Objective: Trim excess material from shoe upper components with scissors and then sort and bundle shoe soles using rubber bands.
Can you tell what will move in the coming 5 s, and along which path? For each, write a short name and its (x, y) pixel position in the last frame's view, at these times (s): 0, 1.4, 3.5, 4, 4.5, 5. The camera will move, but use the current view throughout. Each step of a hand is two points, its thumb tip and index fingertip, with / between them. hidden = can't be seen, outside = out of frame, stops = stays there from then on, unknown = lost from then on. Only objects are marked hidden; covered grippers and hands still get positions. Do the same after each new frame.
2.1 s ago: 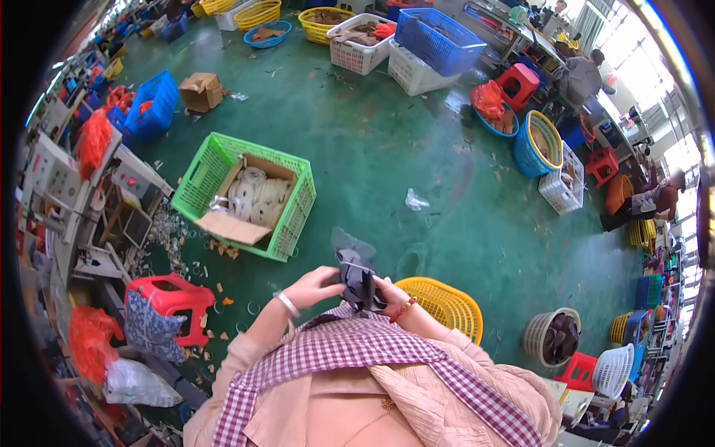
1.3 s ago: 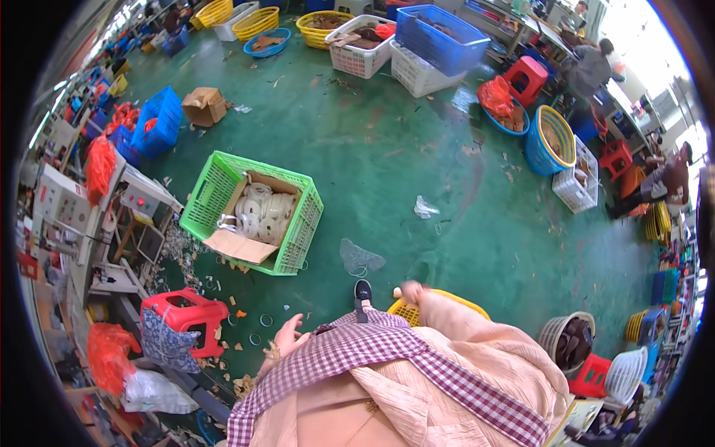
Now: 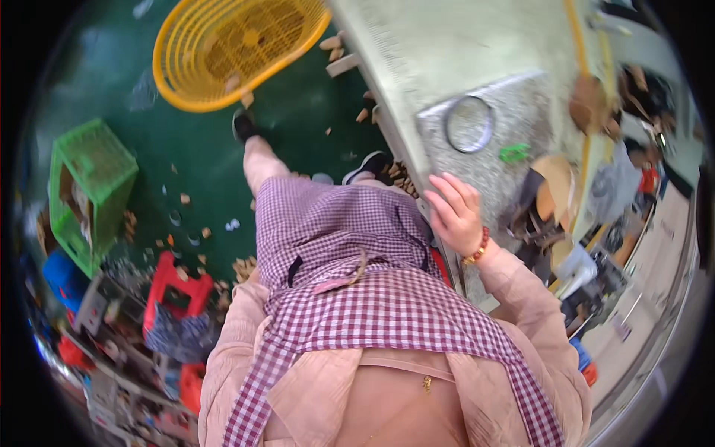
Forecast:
left hand: (287, 276)/(281, 256) (601, 18)/(628, 36) unknown
right hand: (441, 205)/(432, 190) (505, 420)/(530, 420) unknown

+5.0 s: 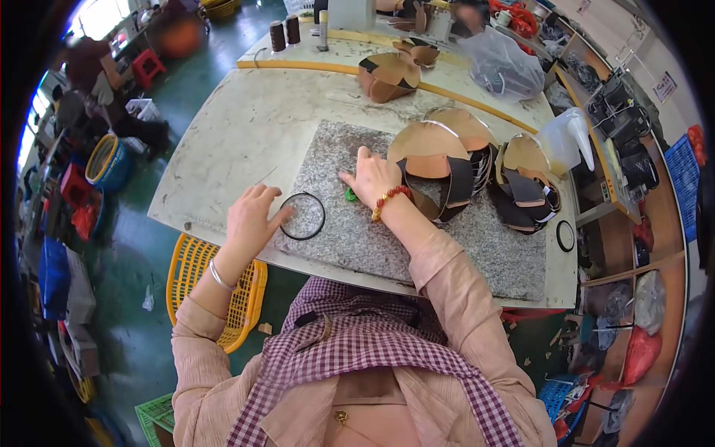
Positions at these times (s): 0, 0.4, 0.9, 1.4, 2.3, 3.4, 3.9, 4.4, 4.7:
green thread snips: (352, 193) (366, 175) (366, 175) (343, 169) (361, 221) (391, 226) (379, 223) (375, 226) (391, 213)
black tape ring: (302, 216) (311, 221) (459, 263) (483, 243) (475, 203) (450, 248) (444, 251) (463, 250) (489, 236)
tan and black shoe upper: (430, 169) (430, 169) (430, 169) (439, 169) (370, 183) (365, 199) (365, 199) (382, 205) (387, 200)
left hand: (283, 209)/(277, 206) (295, 211)/(290, 206) (413, 272)/(417, 259) (354, 175)/(358, 163) (342, 217)/(353, 207) (409, 232)/(420, 223) (400, 230)/(406, 225) (371, 245)/(377, 239) (395, 230)/(386, 228)
right hand: (349, 173)/(367, 166) (321, 204)/(325, 194) (488, 246)/(463, 228) (443, 233)/(438, 217) (437, 202)/(434, 193) (457, 224)/(423, 196) (445, 222)/(421, 197) (421, 253)/(427, 252) (441, 231)/(446, 236)

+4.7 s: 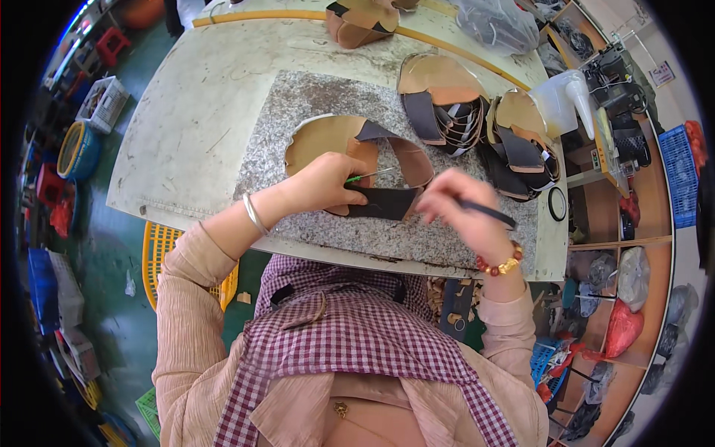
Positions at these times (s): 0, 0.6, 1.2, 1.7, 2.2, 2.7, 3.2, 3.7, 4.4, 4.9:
green thread snips: (362, 178) (356, 167) (353, 172) (394, 184) (403, 172) (411, 171) (382, 145) (327, 186) (330, 204) (330, 197)
black tape ring: (485, 212) (432, 198) (451, 213) (473, 209) (466, 219) (458, 210) (450, 222) (399, 238) (401, 228) (413, 206)
tan and black shoe upper: (357, 160) (358, 158) (362, 165) (369, 164) (363, 170) (363, 181) (446, 123) (363, 156) (363, 160) (351, 169)
left hand: (369, 196)/(358, 194) (361, 190)/(350, 200) (355, 201)/(353, 195) (393, 200)/(401, 186) (401, 193)/(408, 180) (410, 197)/(410, 191) (349, 147)/(370, 140) (315, 203)/(339, 194) (333, 212)/(338, 206) (323, 216)/(325, 207)
right hand: (425, 200)/(431, 206) (380, 200)/(385, 201) (415, 193)/(416, 193) (432, 195)/(437, 190) (431, 182)/(437, 179) (418, 195)/(423, 187) (404, 183)/(410, 173) (360, 212)/(363, 205) (358, 215)/(359, 205) (375, 203)/(375, 195)

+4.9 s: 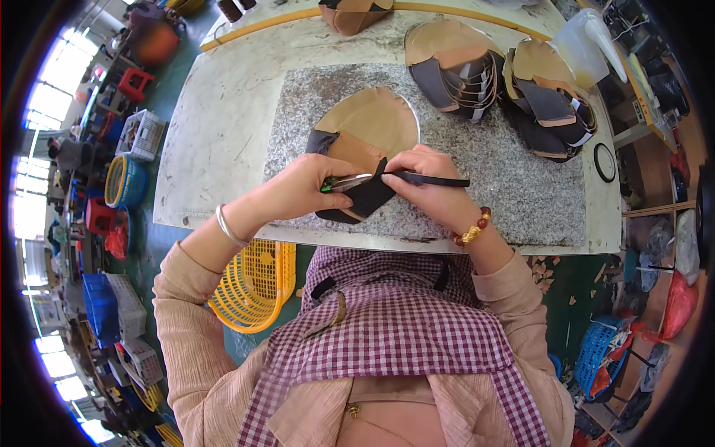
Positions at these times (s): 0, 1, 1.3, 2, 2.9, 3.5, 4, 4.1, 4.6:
green thread snips: (341, 183) (357, 160) (378, 169) hidden hidden (359, 165) (350, 148) (351, 147) (348, 154)
black tape ring: (435, 180) (437, 196) (440, 194) (500, 142) (485, 161) (484, 175) (414, 153) (417, 153) (451, 174)
tan and black shoe upper: (362, 152) (362, 170) (365, 170) (242, 105) (232, 104) stops
tan and black shoe upper: (451, 67) (451, 67) (451, 67) (449, 64) (344, 103) (360, 142) stops
left hand: (342, 203)/(344, 194) (351, 169)/(359, 153) (360, 179)/(369, 165) (202, 100)/(195, 95) (323, 145)/(336, 114) (351, 192)/(367, 173) (352, 168)/(367, 150) (351, 170)/(368, 143) (358, 176)/(368, 163)
right hand: (394, 182)/(392, 174) (398, 189)/(399, 183) (401, 189)/(402, 183) (466, 116)/(467, 113) (438, 133)/(437, 129) (433, 162)/(438, 156) (376, 167)/(378, 167) (376, 170)/(379, 169) (398, 176)/(405, 170)

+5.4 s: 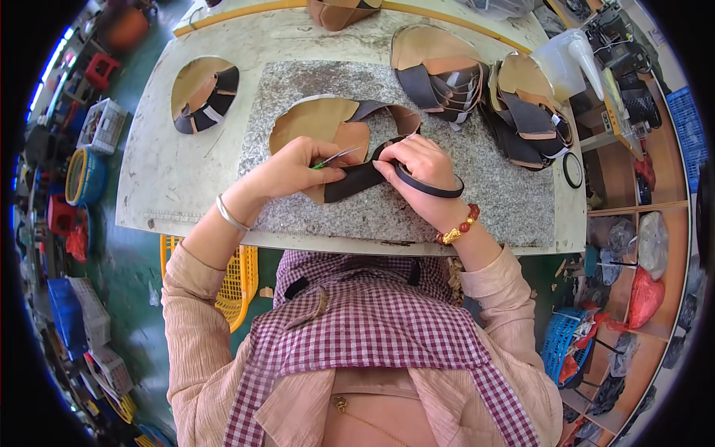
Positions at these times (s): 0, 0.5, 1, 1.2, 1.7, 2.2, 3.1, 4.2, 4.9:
green thread snips: (328, 161) (331, 168) (344, 165) (342, 167) (376, 164) (407, 103) (308, 193) (347, 185) (352, 165)
black tape ring: (429, 183) (431, 182) (457, 182) (453, 181) (474, 174) (526, 138) (406, 236) (423, 214) (434, 212)
tan and black shoe upper: (342, 144) (344, 146) (345, 149) (347, 149) (348, 152) (384, 139) (367, 156) (362, 161) (361, 174)
left hand: (335, 177)/(353, 165) (337, 183)/(355, 170) (353, 179)/(363, 167) (357, 183)/(368, 172) (383, 179)/(395, 162) (417, 125)/(423, 118) (311, 209)/(333, 193) (355, 206)/(357, 201) (348, 175)/(357, 166)
right hand: (384, 164)/(388, 163) (382, 169)/(385, 165) (407, 174)/(411, 165) (405, 168)/(412, 160) (428, 170)/(432, 163) (475, 115)/(473, 98) (353, 212)/(357, 207) (381, 197)/(384, 192) (393, 201)/(399, 200)

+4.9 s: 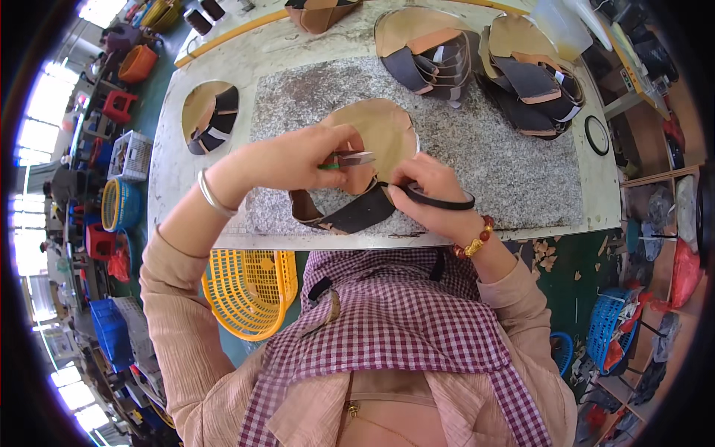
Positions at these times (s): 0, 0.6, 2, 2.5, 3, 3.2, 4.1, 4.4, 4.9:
green thread snips: (344, 161) (352, 115) hidden (328, 165) (329, 151) (328, 151) (339, 166) stops
black tape ring: (439, 198) (445, 197) (462, 95) (470, 167) (403, 152) (403, 150) (452, 176) (447, 179) (441, 181)
tan and black shoe upper: (356, 168) (355, 167) hidden (207, 116) stops
tan and black shoe upper: (423, 50) (423, 50) (325, 63) (341, 148) stops
left hand: (341, 171)/(350, 161) (345, 127)/(353, 105) (267, 75)/(279, 45) (332, 198)/(331, 184) (335, 176)/(351, 153) (336, 174)/(351, 144) (343, 182)/(358, 167) (344, 185)/(360, 166) (341, 187)/(359, 161)
right hand: (394, 191)/(400, 189) (401, 191)/(405, 186) (388, 84)/(391, 79) (417, 174)/(419, 170) (362, 172)/(363, 169) (362, 175)/(364, 170) (392, 159)/(394, 152) (383, 161)/(389, 155) (385, 164)/(390, 158)

